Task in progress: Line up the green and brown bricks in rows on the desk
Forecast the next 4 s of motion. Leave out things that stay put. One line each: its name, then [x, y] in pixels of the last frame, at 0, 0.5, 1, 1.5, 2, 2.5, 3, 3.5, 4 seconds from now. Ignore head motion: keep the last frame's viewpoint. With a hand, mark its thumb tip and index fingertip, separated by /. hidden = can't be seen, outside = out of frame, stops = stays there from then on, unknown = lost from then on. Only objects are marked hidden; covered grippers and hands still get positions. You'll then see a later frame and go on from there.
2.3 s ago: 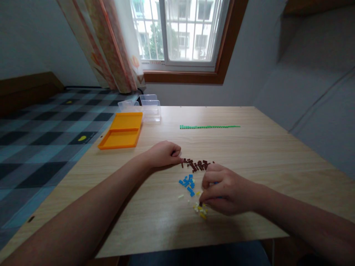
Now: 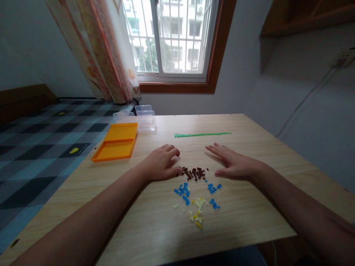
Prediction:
left hand: [183, 170]/[178, 161] [185, 174]/[181, 161] [191, 182]/[189, 163] [188, 180]/[187, 162] [190, 185]/[192, 156] [188, 183]/[190, 153] [177, 157]/[171, 164] [180, 180]/[168, 175] [178, 162]/[173, 166]
right hand: [217, 173]/[208, 148] [209, 179]/[198, 155] [207, 181]/[195, 159] [207, 184]/[196, 158] [204, 184]/[198, 155] [200, 184]/[196, 157] [184, 181]/[181, 154] [194, 163]/[188, 152] [198, 165]/[190, 167]

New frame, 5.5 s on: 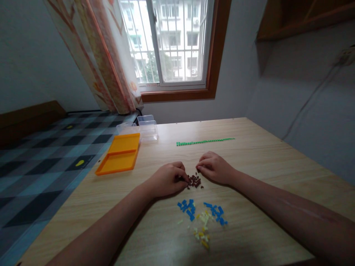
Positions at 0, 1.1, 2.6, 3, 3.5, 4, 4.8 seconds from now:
long brown brick: hidden [198, 164] [176, 150] stops
left hand: [185, 184]/[190, 185] [174, 172]/[179, 172] [170, 155]/[171, 156] [173, 157]/[176, 151] stops
right hand: [199, 168]/[198, 172] [201, 164]/[199, 168] [178, 150]/[179, 156] [181, 148]/[180, 154] stops

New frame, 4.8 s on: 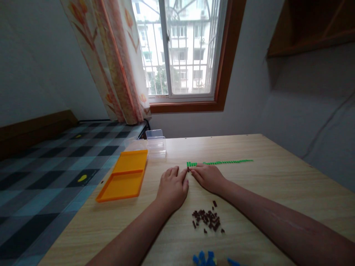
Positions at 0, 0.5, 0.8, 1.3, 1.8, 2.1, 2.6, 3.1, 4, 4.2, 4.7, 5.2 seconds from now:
small brown brick: [215, 203] [215, 203] [215, 203] [212, 197] [196, 177] [194, 171] stops
small brown brick: hidden hidden hidden hidden hidden hidden hidden hidden [203, 211] [203, 211] [205, 202] [206, 196]
left hand: [186, 180]/[187, 169] [186, 180]/[185, 170] [185, 181]/[185, 174] [185, 181]/[185, 177] [185, 181]/[185, 177] [185, 181]/[186, 175] [185, 181]/[186, 175] [185, 181]/[186, 174] [185, 181]/[185, 180] [187, 183]/[185, 185] [197, 209]/[194, 205] [194, 215]/[191, 206]
right hand: [192, 171]/[192, 174] [197, 172]/[194, 173] [215, 199]/[215, 193] [212, 198]/[213, 196] [200, 177]/[196, 178] [197, 174]/[193, 173] [195, 173]/[189, 170] [195, 173]/[190, 171] [197, 188]/[197, 189] [205, 212]/[206, 208] [207, 204]/[205, 201] [210, 193]/[206, 197]

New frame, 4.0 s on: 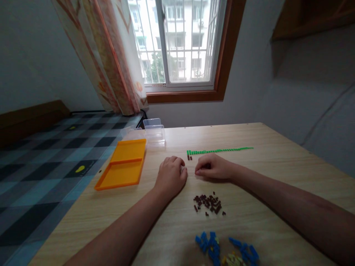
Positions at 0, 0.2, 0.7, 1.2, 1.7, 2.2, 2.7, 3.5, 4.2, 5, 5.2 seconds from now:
small brown brick: [203, 197] [202, 197] [205, 188] [205, 182] [201, 174] [202, 173] [197, 164] [193, 158] stops
left hand: [184, 168]/[185, 168] [186, 170]/[184, 172] [197, 194]/[193, 191] [194, 200]/[191, 192] [195, 195]/[185, 189] [195, 192]/[182, 186] [196, 184]/[183, 186] [197, 185]/[184, 187] [193, 183]/[182, 186] [189, 173]/[178, 177] [189, 172]/[178, 176]
right hand: [196, 175]/[196, 176] [205, 197]/[205, 193] [207, 190]/[204, 187] [210, 179]/[205, 183] [205, 173]/[201, 175] [207, 173]/[203, 175] [199, 163]/[198, 165] [196, 160]/[191, 160] [198, 172]/[195, 174] [202, 177]/[198, 177] [201, 176]/[198, 178]

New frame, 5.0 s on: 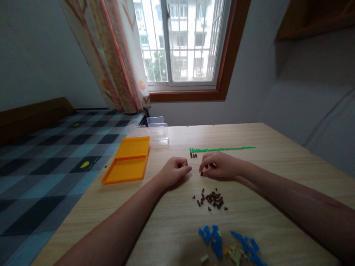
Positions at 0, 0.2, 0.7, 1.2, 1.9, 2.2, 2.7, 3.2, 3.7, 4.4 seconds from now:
small brown brick: [202, 174] [201, 173] [200, 168] [203, 164] [201, 156] stops
left hand: [192, 169]/[181, 173] [192, 169]/[182, 172] [193, 168]/[182, 172] [193, 168]/[182, 173] [193, 169]/[181, 172] [193, 169]/[181, 173] [193, 169]/[182, 173] [193, 170]/[182, 173] [193, 170]/[182, 174] [217, 200]/[212, 197]
right hand: [205, 174]/[201, 174] [204, 173]/[201, 174] [204, 168]/[200, 169] [207, 164]/[203, 165] [204, 158]/[201, 158] [205, 156]/[199, 154] [203, 156]/[200, 156] [202, 157]/[199, 157] [202, 157]/[198, 156] [205, 152]/[202, 153]

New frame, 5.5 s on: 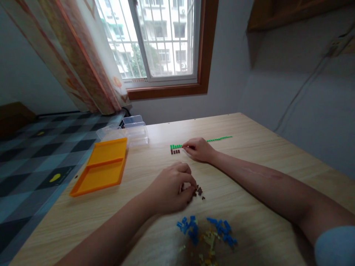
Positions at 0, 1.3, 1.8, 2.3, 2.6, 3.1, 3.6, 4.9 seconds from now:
small brown brick: hidden hidden hidden hidden [200, 194] [199, 196] [194, 174] [190, 163]
left hand: [191, 188]/[196, 191] [179, 194]/[174, 185] [177, 182]/[170, 179] [177, 180]/[169, 178] [176, 180]/[168, 178] [175, 181]/[167, 176] [176, 181]/[168, 176] [178, 178]/[166, 176]
right hand: [185, 148]/[182, 150] [190, 181]/[201, 175] [199, 188]/[203, 176] [202, 196]/[206, 180] [208, 190]/[204, 192] [206, 193]/[204, 199] [197, 173]/[195, 176] [194, 163]/[190, 165]

